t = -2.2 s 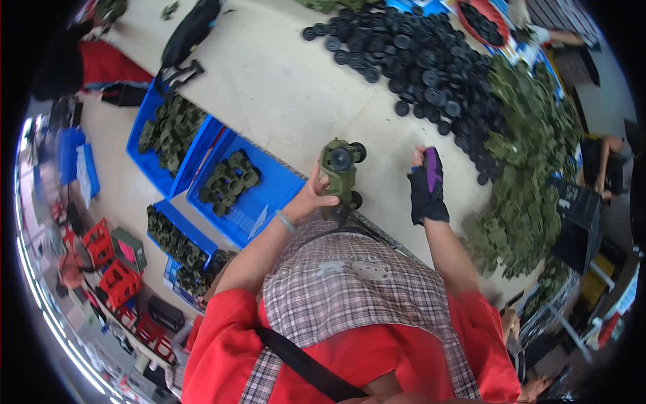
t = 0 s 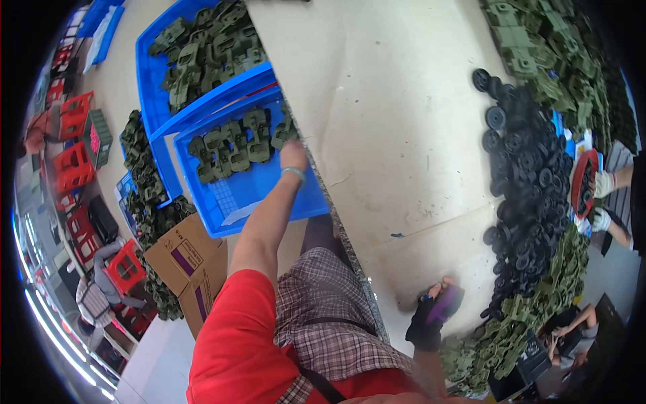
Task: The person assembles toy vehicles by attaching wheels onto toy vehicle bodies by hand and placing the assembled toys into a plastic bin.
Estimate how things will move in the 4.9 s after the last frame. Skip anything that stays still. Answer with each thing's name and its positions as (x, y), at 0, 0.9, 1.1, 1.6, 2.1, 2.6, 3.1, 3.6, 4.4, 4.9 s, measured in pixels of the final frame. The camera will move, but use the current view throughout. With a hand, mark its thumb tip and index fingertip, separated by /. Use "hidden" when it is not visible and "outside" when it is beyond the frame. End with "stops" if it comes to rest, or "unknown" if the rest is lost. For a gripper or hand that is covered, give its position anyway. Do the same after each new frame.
green toy vehicle body: hidden hidden hidden hidden (483, 325) (432, 267) (435, 270) (436, 271) (436, 271) (428, 290)
black toy wheel: hidden hidden hidden hidden hidden hidden hidden hidden (471, 304) (455, 319)
left hand: (321, 149)/(319, 146) (275, 145)/(274, 131) (368, 179)/(380, 164) (418, 284)/(430, 286) (469, 296)/(456, 298) (418, 282)/(433, 254) (412, 277)/(443, 259) (414, 277)/(444, 259) (419, 272)/(443, 259) (416, 286)/(436, 278)
right hand: (440, 287)/(447, 286) (436, 295)/(444, 288) (442, 315)/(457, 304) (504, 310)/(518, 303) (451, 343)/(473, 335) (496, 295)/(507, 300) (496, 283)/(509, 285) (490, 309)/(496, 308) (465, 306)/(480, 302) (444, 323)/(462, 317)

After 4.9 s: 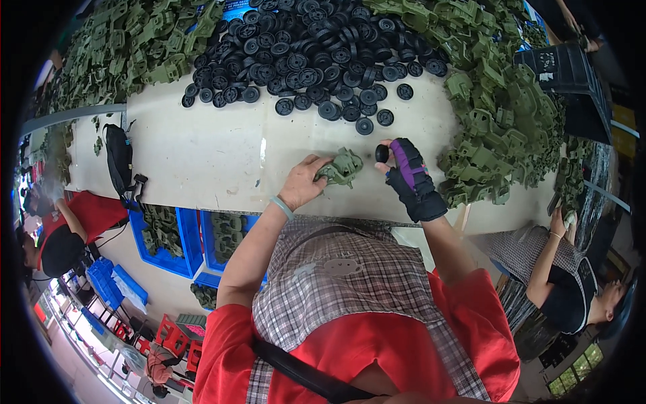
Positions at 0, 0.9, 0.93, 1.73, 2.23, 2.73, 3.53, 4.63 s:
green toy vehicle body: (339, 169) (333, 181) (333, 182) (335, 180) (338, 181) (336, 182) (320, 170) (331, 172)
black toy wheel: (382, 154) (352, 172) (352, 172) (355, 176) hidden hidden (345, 194) (342, 206)
black toy wheel: (364, 126) (364, 126) (364, 126) (364, 126) (364, 126) (364, 126) (363, 131) (337, 157)
left hand: (324, 181)/(330, 158) (328, 189)/(330, 170) (328, 189)/(331, 171) (326, 183)/(332, 169) (328, 185)/(333, 170) (328, 191)/(330, 171) (325, 175)/(294, 167) (344, 185)/(311, 157)
right hand: (381, 166)/(384, 144) (359, 179)/(354, 166) (360, 179)/(355, 166) (363, 186)/(359, 173) (338, 171)/(336, 157) (339, 179)/(333, 165) (362, 140)/(366, 131) (333, 162)/(323, 135)

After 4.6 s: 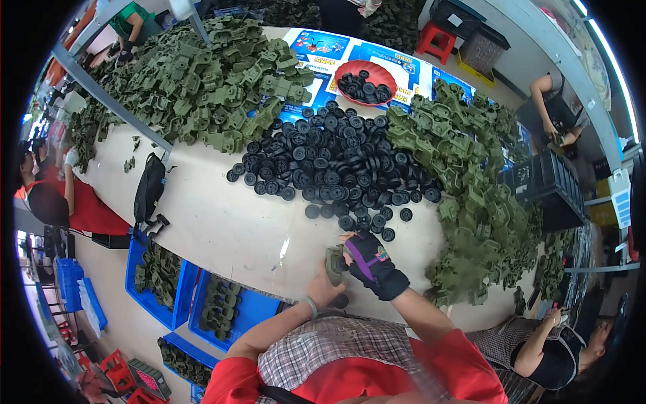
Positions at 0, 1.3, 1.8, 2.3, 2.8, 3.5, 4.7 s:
black toy wheel: (340, 301) (308, 286) hidden hidden hidden hidden hidden
black toy wheel: (348, 257) (329, 252) hidden hidden hidden hidden hidden
black toy wheel: (388, 234) (388, 234) (388, 234) (388, 232) (358, 263) (353, 268) (343, 281)
left hand: (345, 284)/(320, 256) (323, 266)/(331, 268) (326, 274)/(326, 252) (327, 283)/(330, 260) (330, 283)/(331, 264) (331, 283)/(333, 264) (310, 267)/(321, 242)
right hand: (344, 260)/(340, 238) (345, 245)/(339, 238) (361, 258)/(360, 263) (385, 237)/(393, 231) (363, 264)/(359, 256) (358, 265)/(356, 254) (367, 249)/(370, 239)

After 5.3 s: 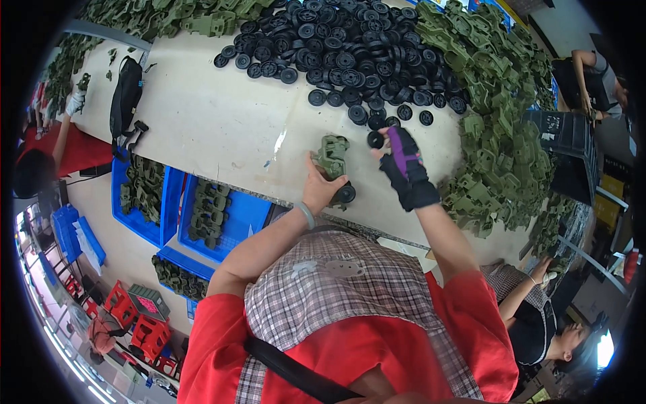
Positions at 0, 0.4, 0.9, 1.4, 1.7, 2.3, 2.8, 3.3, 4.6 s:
green toy vehicle body: (333, 166) (334, 169) (335, 171) (334, 170) (334, 174) (336, 181) (322, 172) (233, 208) (228, 160)
black toy wheel: hidden hidden hidden hidden hidden hidden (342, 148) (237, 174) hidden
black toy wheel: (346, 194) (344, 201) (344, 201) (342, 200) (344, 202) (345, 206) (316, 195) (229, 237) hidden
black toy wheel: (376, 139) (345, 155) (351, 157) (350, 154) (344, 151) (333, 147) (323, 143) (217, 185) hidden
left hand: (344, 175)/(307, 152) (346, 185)/(311, 151) (346, 187)/(313, 152) (346, 186)/(312, 152) (346, 187)/(313, 152) (350, 192)/(318, 158) (320, 174)/(315, 151) (218, 214)/(230, 189) (245, 164)/(239, 159)
right hand: (376, 153)/(382, 133) (352, 166)/(350, 145) (355, 168)/(354, 148) (359, 158)/(357, 137) (334, 145)/(327, 131) (324, 153)/(324, 145) (382, 123)/(377, 123) (360, 161)/(362, 157) (363, 137)/(366, 135)

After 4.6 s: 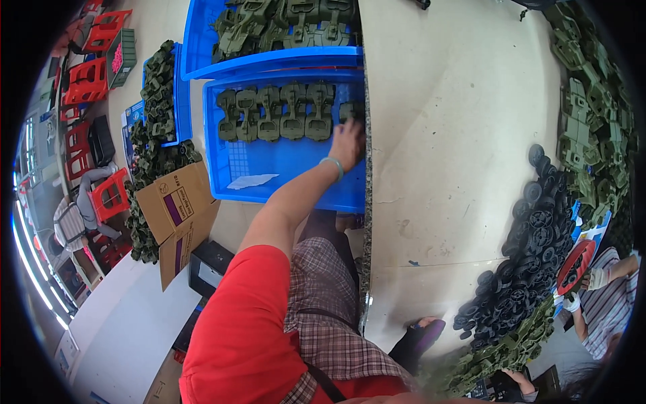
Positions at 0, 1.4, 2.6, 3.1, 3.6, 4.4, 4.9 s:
green toy vehicle body: hidden hidden (421, 316) (414, 300) (410, 293) (400, 291) (383, 297)
black toy wheel: hidden (463, 333) (463, 333) (453, 323) (431, 330) (425, 330) hidden
left hand: (355, 142)/(358, 129) (278, 197)/(280, 195) (387, 295)/(423, 295) (385, 298)/(417, 290) (383, 306)/(405, 284) (378, 310)/(392, 283) (376, 310)/(394, 282)
right hand: (439, 292)/(440, 293) (427, 374)/(441, 373) (436, 336)/(450, 331) (450, 322)/(456, 319) (421, 330)/(434, 328) (412, 330)/(432, 321) (423, 314)/(433, 305)

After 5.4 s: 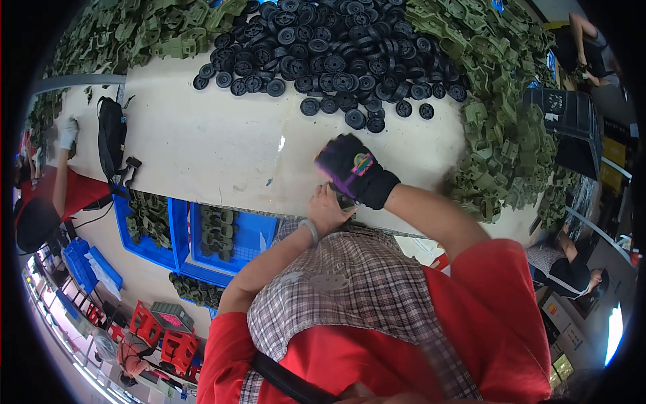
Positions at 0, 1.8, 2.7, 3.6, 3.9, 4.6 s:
green toy vehicle body: (342, 197) (342, 194) (344, 196) (348, 191) (322, 179) (323, 172)
black toy wheel: hidden (366, 193) hidden (361, 175) hidden hidden
black toy wheel: (355, 118) (355, 118) (355, 118) (355, 118) (349, 117) (335, 161)
left hand: (353, 208)/(333, 187) (329, 203)/(336, 182) (332, 196)/(336, 185) (337, 198)/(333, 185) (317, 184)/(317, 177) (335, 196)/(313, 175)
right hand: (330, 170)/(329, 162) (374, 201)/(373, 193) (356, 179)/(352, 167) (359, 149)/(359, 133) (357, 127)/(356, 116) (342, 171)/(337, 151)

